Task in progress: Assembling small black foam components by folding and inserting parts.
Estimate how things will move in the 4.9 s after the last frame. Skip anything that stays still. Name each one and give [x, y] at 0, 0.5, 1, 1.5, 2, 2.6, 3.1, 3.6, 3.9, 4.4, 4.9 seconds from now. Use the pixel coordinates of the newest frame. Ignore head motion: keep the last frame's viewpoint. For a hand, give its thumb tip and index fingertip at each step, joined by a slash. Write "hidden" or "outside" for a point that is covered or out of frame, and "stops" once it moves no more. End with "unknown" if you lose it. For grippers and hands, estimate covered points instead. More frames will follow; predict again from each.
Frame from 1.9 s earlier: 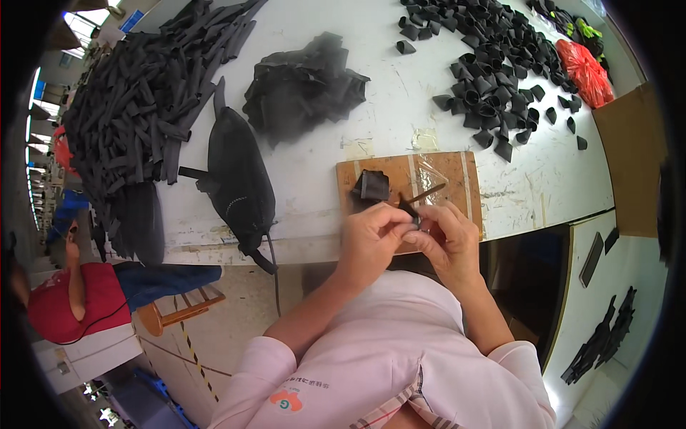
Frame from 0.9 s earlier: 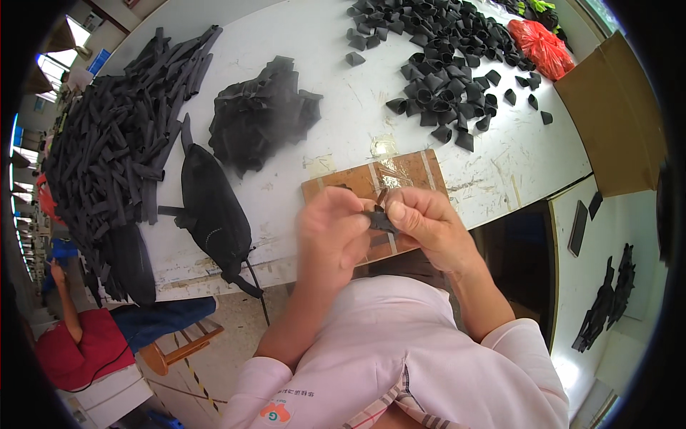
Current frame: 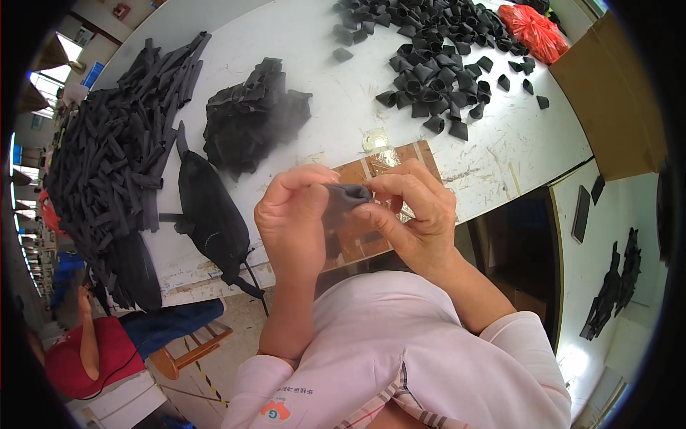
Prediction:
small black fabric piece: [345, 197] [344, 196] [349, 197] [384, 198] [353, 184] [357, 183] [363, 183] [369, 179] hidden hidden hidden
small black fabric piece: [330, 195] [330, 195] [330, 195] [330, 195] [330, 195] hidden hidden hidden [334, 197] [321, 187] [315, 205]
left hand: [323, 187]/[325, 183] [322, 194]/[325, 192] [331, 200]/[333, 191] [376, 223]/[371, 214] [357, 216]/[354, 214] [346, 182]/[344, 175] [365, 194]/[361, 191] [354, 189]/[353, 183] [320, 190]/[314, 181] [304, 185]/[302, 187] [303, 201]/[304, 200]
right hand: [360, 213]/[370, 185] [367, 200]/[375, 194] [368, 199]/[378, 199] [397, 204]/[393, 225] [410, 191]/[408, 203] [388, 186]/[389, 192] [370, 193]/[374, 188] [381, 190]/[373, 184] [483, 82]/[481, 76] [356, 235]/[347, 220] [327, 198]/[320, 192]

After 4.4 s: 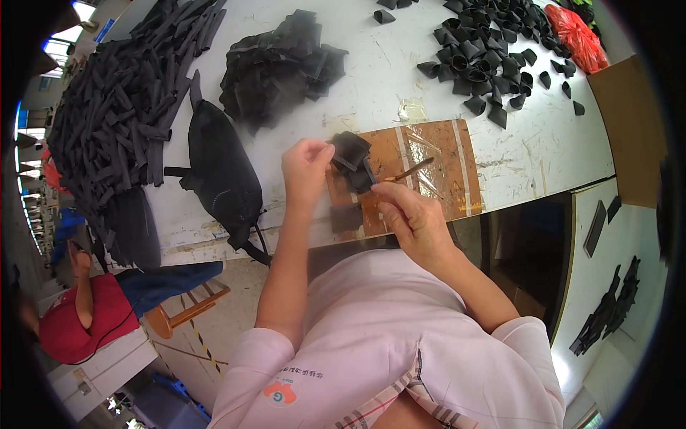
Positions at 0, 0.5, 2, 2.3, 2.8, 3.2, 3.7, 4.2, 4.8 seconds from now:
small black fabric piece: [349, 151] [338, 169] [358, 176] [379, 195] [423, 198] [422, 191] [409, 169] [443, 184] [421, 167]
left hand: [331, 147]/[328, 148] [329, 163]/[330, 163] [348, 187]/[341, 174] [375, 205]/[369, 188] [385, 191]/[410, 147] [394, 181]/[409, 140] [387, 150]/[393, 126] [422, 174]/[427, 151] [386, 157]/[389, 144]
right hand: [387, 209]/[379, 192] [357, 163]/[351, 157] [371, 188]/[371, 177] [395, 199]/[392, 197] [442, 149]/[428, 183] [437, 150]/[428, 182] [414, 142]/[414, 170] [448, 175]/[434, 147] [423, 198]/[427, 150]

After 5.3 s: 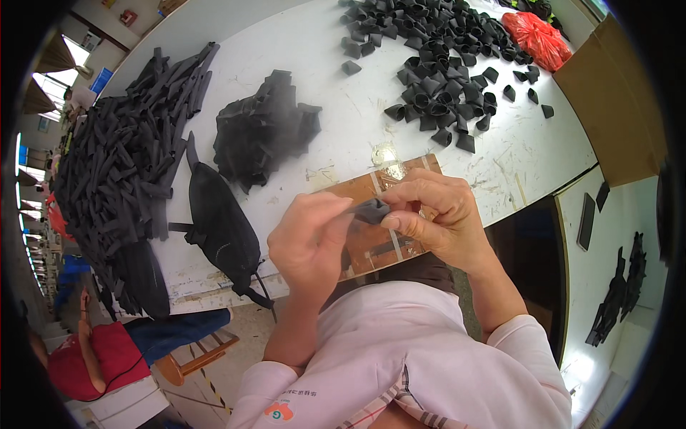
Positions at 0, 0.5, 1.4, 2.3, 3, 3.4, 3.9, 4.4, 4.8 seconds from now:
small black fabric piece: [370, 211] [365, 213] [402, 211] [406, 224] hidden hidden hidden hidden hidden
small black fabric piece: [337, 220] [337, 220] [337, 220] [337, 220] [343, 254] [369, 254] [367, 256] [360, 249] [363, 252]
left hand: [349, 214]/[345, 204] [360, 208]/[361, 197] [392, 246]/[379, 216] [359, 254]/[349, 243] [322, 241]/[321, 238] [357, 266]/[358, 250] [358, 265]/[358, 259] [370, 261]/[365, 258] [361, 263]/[358, 250]
right hand: [390, 221]/[386, 200] [383, 214]/[387, 206] [423, 219]/[416, 233] [420, 232]/[419, 224] [349, 261]/[356, 244] [383, 234]/[375, 246] [379, 237]/[375, 246] [369, 265]/[373, 252] [378, 244]/[384, 242]

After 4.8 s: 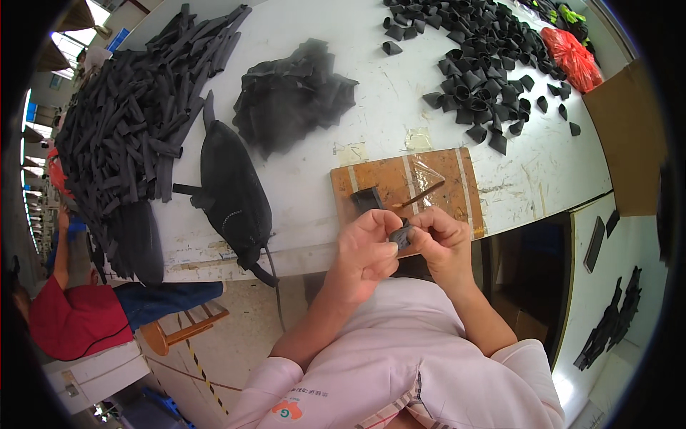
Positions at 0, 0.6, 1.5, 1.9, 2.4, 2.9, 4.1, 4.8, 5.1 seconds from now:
small black fabric piece: [400, 236] [426, 187] [408, 191] [418, 189] [414, 192] hidden hidden hidden hidden
small black fabric piece: [367, 201] hidden hidden hidden hidden [366, 205] [407, 214] [407, 223] [415, 225]
left hand: [393, 248]/[392, 234] [393, 176]/[403, 161] [368, 181]/[379, 183] [378, 187]/[381, 191] [381, 190]/[381, 196] [355, 197]/[352, 194] [400, 222]/[397, 222] [404, 229]/[401, 214] [395, 214]/[393, 201]
right hand: [409, 231]/[415, 230] [438, 154]/[435, 186] [426, 199]/[429, 185] [423, 200]/[430, 178] [421, 201]/[426, 190] [409, 235]/[411, 232] [410, 232]/[421, 217] [421, 217]/[419, 217] [438, 205]/[438, 223]

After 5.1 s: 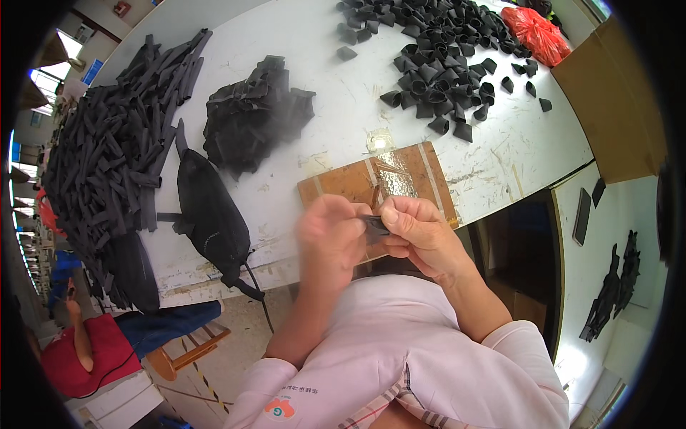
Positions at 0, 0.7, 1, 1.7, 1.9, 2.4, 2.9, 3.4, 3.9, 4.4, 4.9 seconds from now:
small black fabric piece: [374, 226] [378, 201] [349, 188] [369, 190] [354, 200] [356, 201] [364, 192] hidden hidden hidden hidden
small black fabric piece: [338, 241] [338, 241] [338, 241] [338, 241] [338, 241] [338, 241] [333, 246] [330, 248] [364, 235] [361, 244] [361, 223]
left hand: [352, 219]/[347, 207] [370, 195]/[374, 176] [307, 177]/[321, 176] [363, 201]/[355, 185] [347, 204]/[341, 194] [346, 201]/[342, 198] [361, 202]/[361, 188] [318, 247]/[313, 240] [337, 237]/[340, 235] [345, 237]/[348, 237] [349, 227]/[343, 217]
right hand: [391, 205]/[393, 222] [384, 209]/[393, 173] [368, 204]/[375, 178] [380, 200]/[373, 188] [372, 202]/[366, 186] [377, 200]/[365, 184] [384, 207]/[387, 194] [401, 188]/[394, 206] [373, 244]/[375, 236] [368, 251]/[369, 240] [369, 229]/[371, 220]

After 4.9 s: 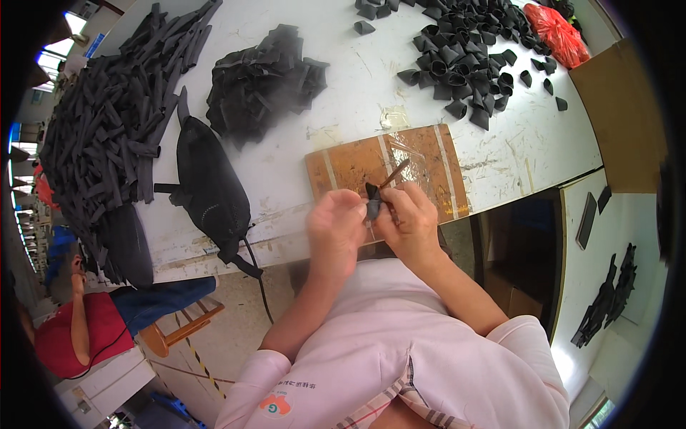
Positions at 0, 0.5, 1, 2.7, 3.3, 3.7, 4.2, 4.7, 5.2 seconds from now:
small black fabric piece: [372, 203] [384, 213] [385, 176] [389, 174] [473, 128] [510, 108] stops
bunch of flat black fabric pieces: hidden hidden hidden hidden hidden [263, 73] [266, 73] [341, 178] [330, 189]
left hand: [361, 206]/[356, 195] [366, 209]/[361, 192] [367, 172]/[367, 143] [381, 168]/[380, 160] [284, 122]/[269, 88] [271, 89]/[277, 72] [272, 98]/[281, 76] [326, 204]/[329, 170] [287, 138]/[274, 139]
right hand: [381, 209]/[385, 200] [395, 200]/[394, 222] [397, 157]/[397, 171] [395, 183]/[403, 172] [436, 136]/[436, 131] [424, 149]/[426, 150] stops

